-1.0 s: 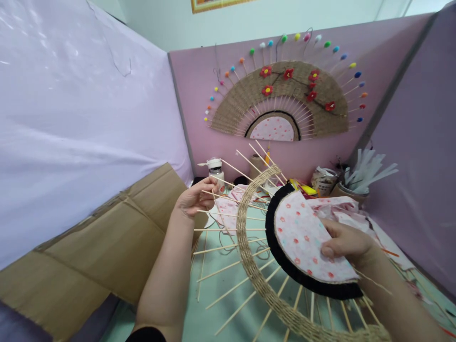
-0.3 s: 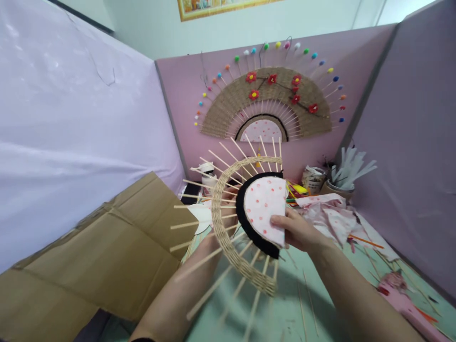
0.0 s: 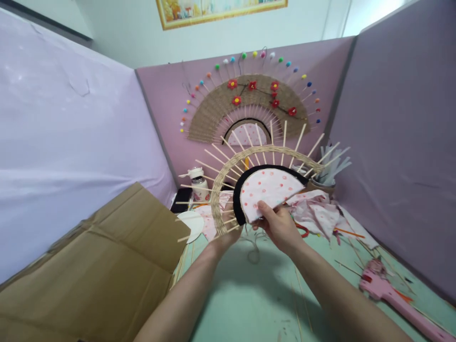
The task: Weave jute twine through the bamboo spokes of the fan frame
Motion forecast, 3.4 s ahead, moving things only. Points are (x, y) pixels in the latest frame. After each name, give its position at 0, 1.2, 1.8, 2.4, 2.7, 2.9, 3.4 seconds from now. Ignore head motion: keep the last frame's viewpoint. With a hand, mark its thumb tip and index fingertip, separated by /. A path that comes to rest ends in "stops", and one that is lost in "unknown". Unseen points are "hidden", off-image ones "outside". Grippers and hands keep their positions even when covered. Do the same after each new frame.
bamboo-spoke fan frame with pink dotted center: (260, 181) (247, 179) (219, 175) (222, 181) (216, 180) (211, 178) (207, 178)
jute twine strand: (253, 249) (253, 249) (271, 235) (276, 239) stops
left hand: (247, 207)/(252, 209) (233, 196)/(235, 189) (213, 191)/(215, 189) (215, 191)/(216, 187) (211, 190)/(212, 186) (206, 188)/(206, 184) (202, 188)/(202, 184)
right hand: (257, 202)/(253, 207) (257, 200)/(253, 194) (268, 211)/(266, 213) (271, 194)/(265, 189) (275, 201)/(268, 197) (284, 201)/(276, 199) (296, 192)/(293, 195)

